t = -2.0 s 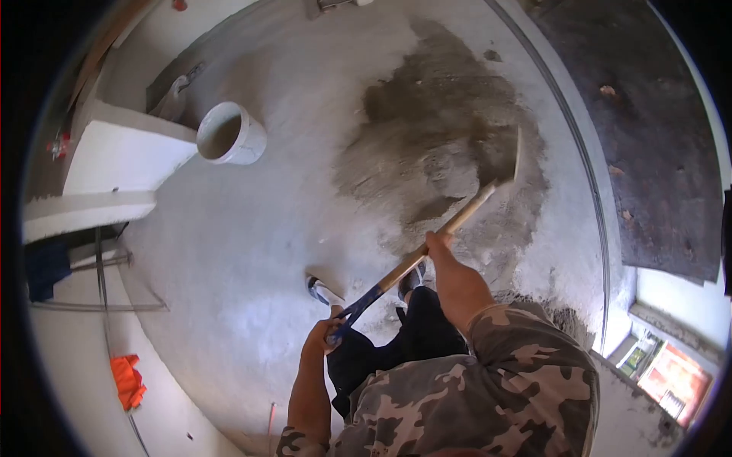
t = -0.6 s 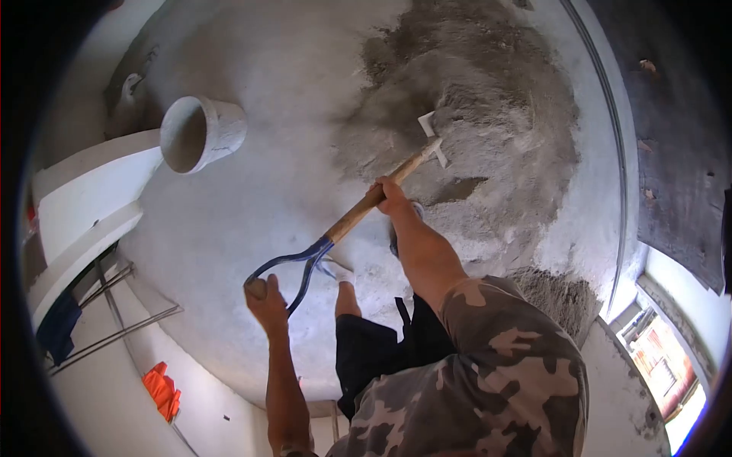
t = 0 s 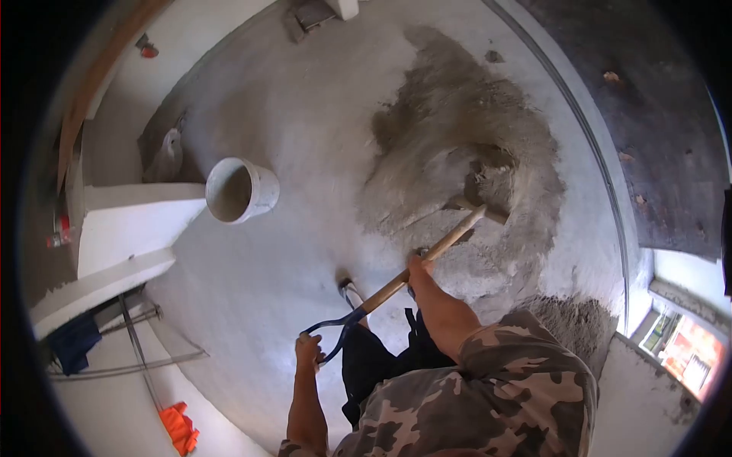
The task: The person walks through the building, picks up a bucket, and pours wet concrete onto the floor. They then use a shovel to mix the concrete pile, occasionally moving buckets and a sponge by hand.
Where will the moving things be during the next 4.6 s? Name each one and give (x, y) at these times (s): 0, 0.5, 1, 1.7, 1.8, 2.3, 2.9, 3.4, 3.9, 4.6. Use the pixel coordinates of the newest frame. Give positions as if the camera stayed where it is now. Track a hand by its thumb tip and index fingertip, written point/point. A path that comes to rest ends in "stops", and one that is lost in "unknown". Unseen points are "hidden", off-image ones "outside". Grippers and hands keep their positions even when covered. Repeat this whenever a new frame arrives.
wooden shovel with blue D-handle: (419, 266) (503, 238) (476, 367) (414, 382) (430, 357) (464, 319) (498, 335) (437, 382) (514, 295) (519, 304)
left hand: (319, 337)/(314, 337) (381, 295)/(386, 308) (491, 318)/(485, 317) (412, 370)/(408, 368) (430, 342)/(425, 340) (466, 306)/(462, 306) (515, 293)/(504, 295) (435, 373)/(430, 372) (506, 281)/(501, 280) (528, 268)/(518, 272)
right hand: (414, 255)/(427, 261) (505, 224)/(511, 227) outside/(443, 450) outside (404, 439)/(399, 440) (422, 410)/(420, 412) (421, 414)/(424, 419) outside (506, 375)/(502, 380) (463, 389)/(465, 394)

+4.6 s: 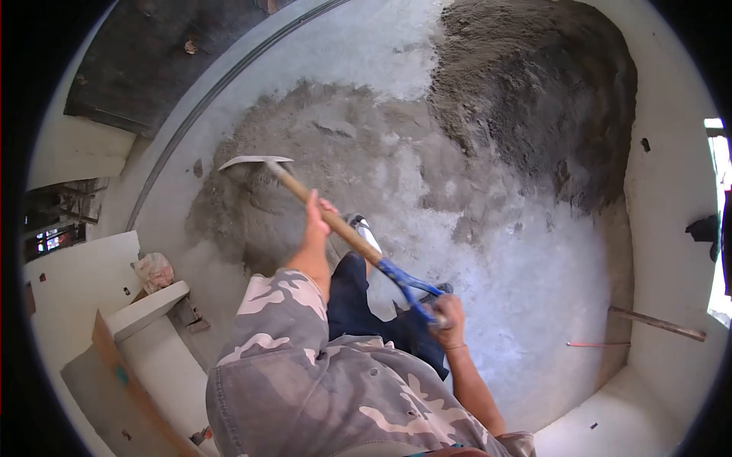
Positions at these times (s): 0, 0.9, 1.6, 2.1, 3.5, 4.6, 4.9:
wooden shovel with blue D-handle: (334, 223) (438, 169) (261, 130) (162, 196) (177, 292) (181, 298) (171, 214)
left hand: (318, 189)/(322, 203) (441, 161)/(441, 169) (258, 130)/(265, 135) (176, 157)/(183, 158) (207, 258)/(201, 257) (213, 252)/(206, 258) (207, 180)/(199, 184)
right hand: (432, 307)/(440, 307) (524, 229)/(526, 239) (348, 118)/(348, 104) (209, 256)/(156, 226) (166, 348)/(159, 342) (189, 407)/(171, 405) (146, 269)/(134, 256)

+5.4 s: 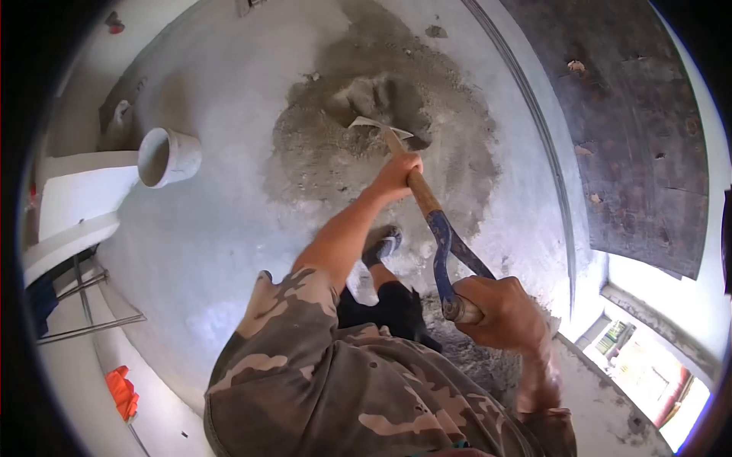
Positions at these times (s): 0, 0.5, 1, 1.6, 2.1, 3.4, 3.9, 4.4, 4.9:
wooden shovel with blue D-handle: (416, 183) (437, 218) (541, 159) (578, 198) (559, 142) (570, 62) outside outside outside
left hand: (424, 184)/(423, 175) (435, 210)/(435, 205) (521, 155)/(522, 151) (547, 183)/(551, 179) (533, 141)/(533, 136) (548, 74)/(546, 70) (517, 8)/(517, 10) outside outside
right hand: (473, 316)/(474, 309) (519, 354)/(521, 346) (613, 232)/(618, 220) (653, 263)/(657, 263) (631, 203)/(629, 193) (628, 60)/(627, 61) outside outside unknown

